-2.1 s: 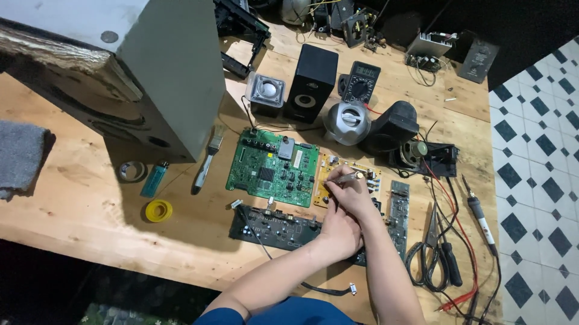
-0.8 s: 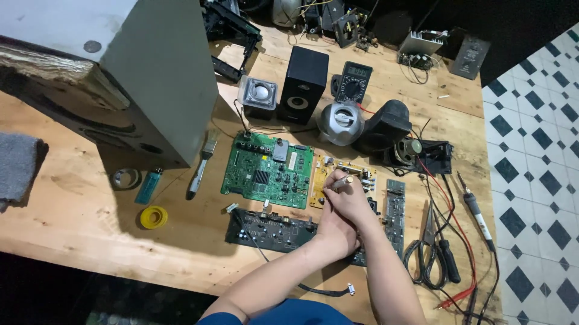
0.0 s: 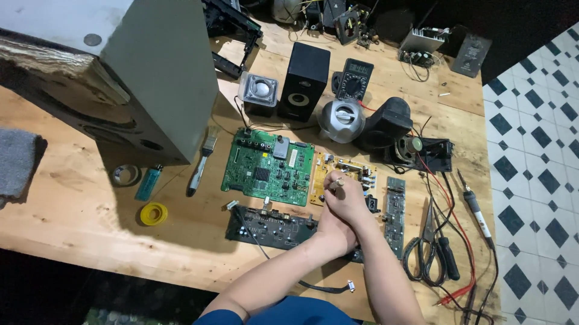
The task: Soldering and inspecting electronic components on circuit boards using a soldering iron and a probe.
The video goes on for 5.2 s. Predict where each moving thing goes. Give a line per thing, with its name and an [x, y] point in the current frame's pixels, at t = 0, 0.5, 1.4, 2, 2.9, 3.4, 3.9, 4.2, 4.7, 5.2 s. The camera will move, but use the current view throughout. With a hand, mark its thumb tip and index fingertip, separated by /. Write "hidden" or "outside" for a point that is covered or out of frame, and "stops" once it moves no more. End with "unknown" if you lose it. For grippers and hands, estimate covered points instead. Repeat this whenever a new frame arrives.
metal pen-shaped probe tool: [336, 184] [342, 188] [344, 187] [346, 184] [340, 179] [352, 181] [353, 183] [354, 185] [372, 186] [362, 176]
left hand: [332, 194]/[353, 195] [338, 231]/[343, 208] [326, 193]/[349, 189] [331, 197]/[350, 193] [330, 197]/[349, 191] [329, 198]/[348, 191] [362, 231]/[357, 214] [361, 231]/[358, 213] [361, 247]/[356, 218] [353, 250]/[347, 212]
right hand: [326, 190]/[324, 186] [327, 191]/[327, 187] [330, 190]/[330, 187] [331, 189]/[334, 189] [328, 189]/[332, 188] [337, 185]/[340, 185] [336, 186]/[339, 185] [335, 187]/[337, 184] [346, 182]/[352, 180] [346, 177]/[345, 172]

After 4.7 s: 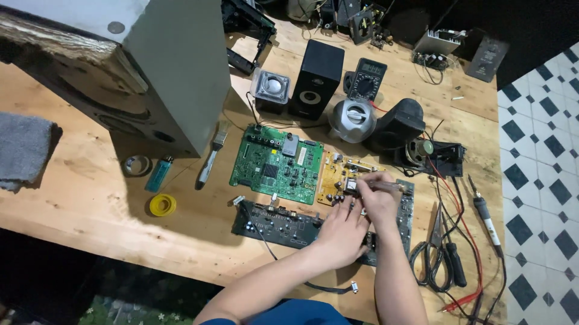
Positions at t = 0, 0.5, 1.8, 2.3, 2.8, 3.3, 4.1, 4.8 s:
metal pen-shaped probe tool: [383, 185] [373, 175] [375, 170] [367, 164] [370, 166] [381, 165] stops
right hand: [356, 180]/[362, 178] [356, 175]/[356, 170] [355, 174]/[356, 167] [353, 172]/[357, 164] [354, 170]/[358, 166] [358, 169]/[360, 168] [360, 169]/[363, 169] [363, 171]/[366, 171]

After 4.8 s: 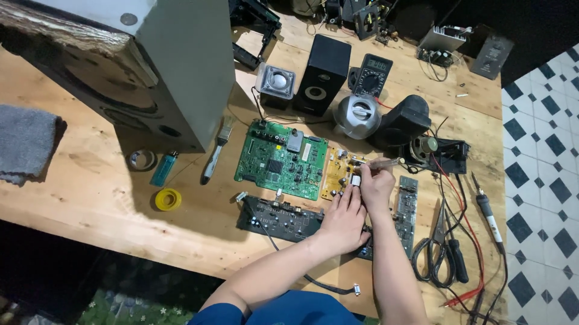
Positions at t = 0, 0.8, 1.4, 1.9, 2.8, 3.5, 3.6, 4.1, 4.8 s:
metal pen-shaped probe tool: [384, 164] [382, 168] [391, 172] [388, 174] [393, 174] [394, 161] [393, 157] [401, 171] [395, 170]
right hand: [366, 167]/[369, 166] [363, 165]/[366, 166] [370, 166]/[374, 166] [369, 169]/[374, 169] [371, 169]/[375, 169] [371, 165]/[379, 159] [371, 164]/[378, 158] [375, 168]/[386, 165] [374, 167]/[383, 166]

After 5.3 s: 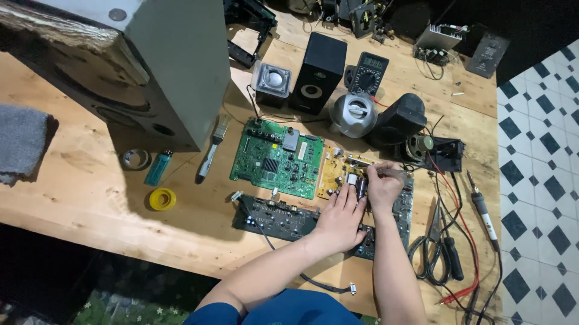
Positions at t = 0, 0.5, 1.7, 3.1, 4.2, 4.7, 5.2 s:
metal pen-shaped probe tool: [390, 172] [390, 174] [389, 176] [394, 174] [389, 172] [397, 188] [391, 185]
left hand: [365, 232]/[363, 199] [365, 233]/[363, 199] [365, 233]/[363, 199] [367, 232]/[363, 213] stops
right hand: [373, 165]/[378, 167] [371, 167]/[375, 166] [374, 169]/[377, 168] [376, 172]/[382, 170] [374, 172]/[379, 170] [375, 182]/[382, 180] [371, 180]/[378, 178]

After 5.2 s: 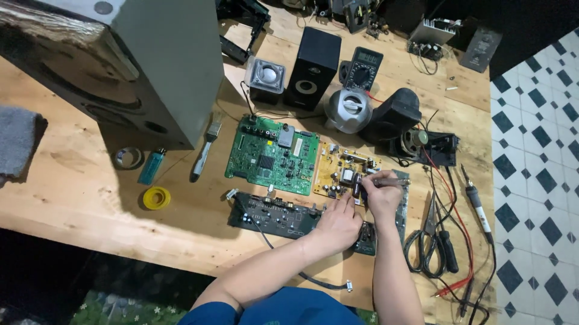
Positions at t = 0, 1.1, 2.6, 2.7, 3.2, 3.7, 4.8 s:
metal pen-shaped probe tool: [386, 181] [378, 199] [376, 198] [378, 200] [368, 189] [370, 192] [360, 191]
left hand: [358, 223]/[357, 212] [354, 222]/[354, 210] [355, 224]/[353, 212] [355, 224]/[353, 212] [354, 229]/[350, 225] [357, 227]/[350, 224] [361, 235]/[351, 222]
right hand: [366, 177]/[373, 175] [358, 191]/[361, 190] [354, 190]/[358, 189] [357, 189]/[361, 188] [352, 185]/[354, 186] [349, 188]/[353, 187] [341, 193]/[343, 188]

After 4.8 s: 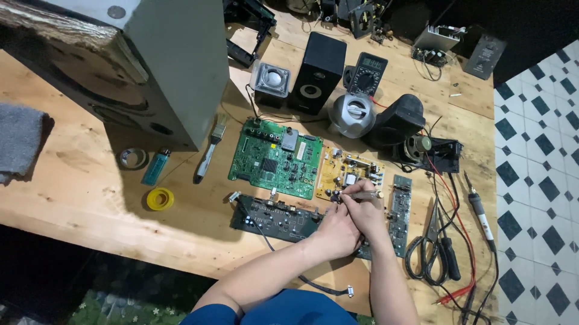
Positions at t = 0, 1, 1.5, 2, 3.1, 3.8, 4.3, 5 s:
metal pen-shaped probe tool: [363, 195] [356, 201] [351, 205] [353, 204] [419, 207] [396, 193] [400, 189] [392, 190]
right hand: [343, 197]/[346, 192] [336, 200]/[337, 194] [336, 204]/[332, 199] [338, 202]/[333, 199] [395, 196]/[403, 198] [378, 188]/[383, 190] stops

